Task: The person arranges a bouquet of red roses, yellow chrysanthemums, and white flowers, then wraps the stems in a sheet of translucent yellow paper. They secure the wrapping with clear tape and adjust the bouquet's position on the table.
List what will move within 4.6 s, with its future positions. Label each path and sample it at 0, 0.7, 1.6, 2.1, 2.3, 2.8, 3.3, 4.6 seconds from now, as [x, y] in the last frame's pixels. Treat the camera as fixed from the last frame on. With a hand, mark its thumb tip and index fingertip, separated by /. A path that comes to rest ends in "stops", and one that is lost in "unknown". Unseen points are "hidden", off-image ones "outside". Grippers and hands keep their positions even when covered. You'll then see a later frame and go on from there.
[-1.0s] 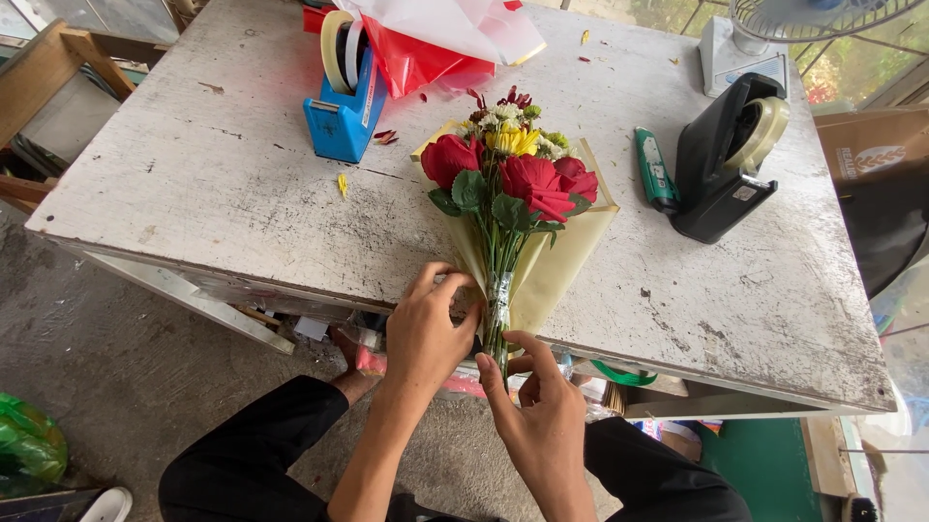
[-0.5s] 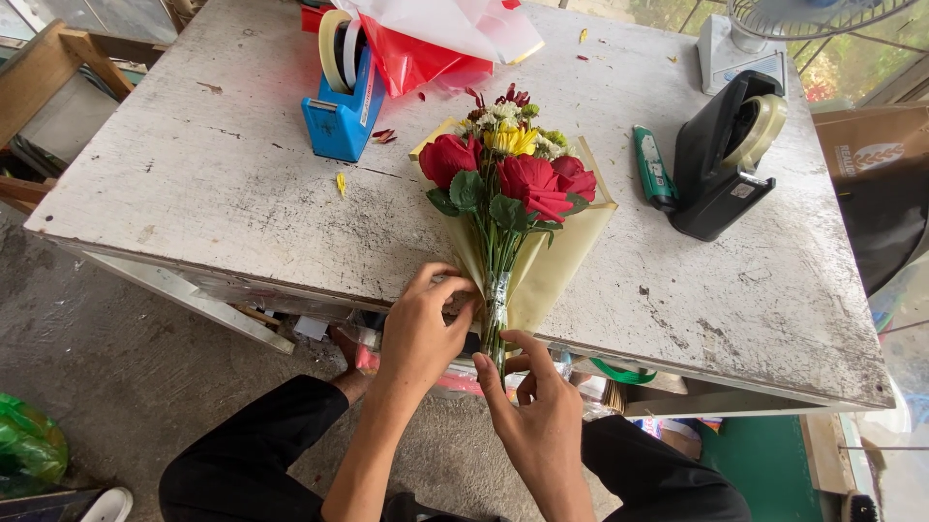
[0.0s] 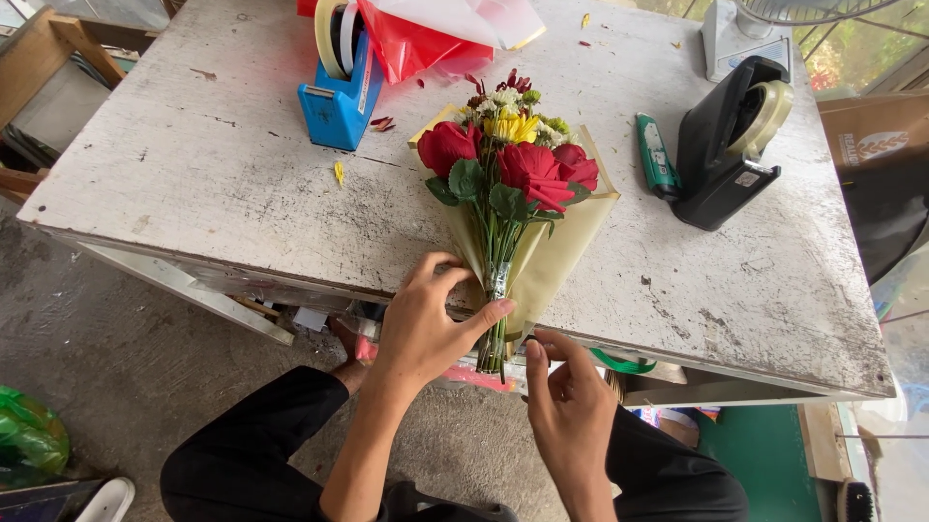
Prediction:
left hand: [509, 304]/[475, 284] [508, 353]/[450, 387] [511, 352]/[478, 392] [517, 352]/[485, 394] [518, 353]/[493, 390] [529, 357]/[474, 385] [475, 306]/[471, 283] [483, 305]/[471, 282]
right hand: [532, 350]/[533, 339] [516, 351]/[512, 339] [521, 350]/[512, 329] [524, 347]/[511, 321] [525, 349]/[515, 322] [533, 342]/[517, 322] [499, 342]/[513, 327] [502, 337]/[521, 317]

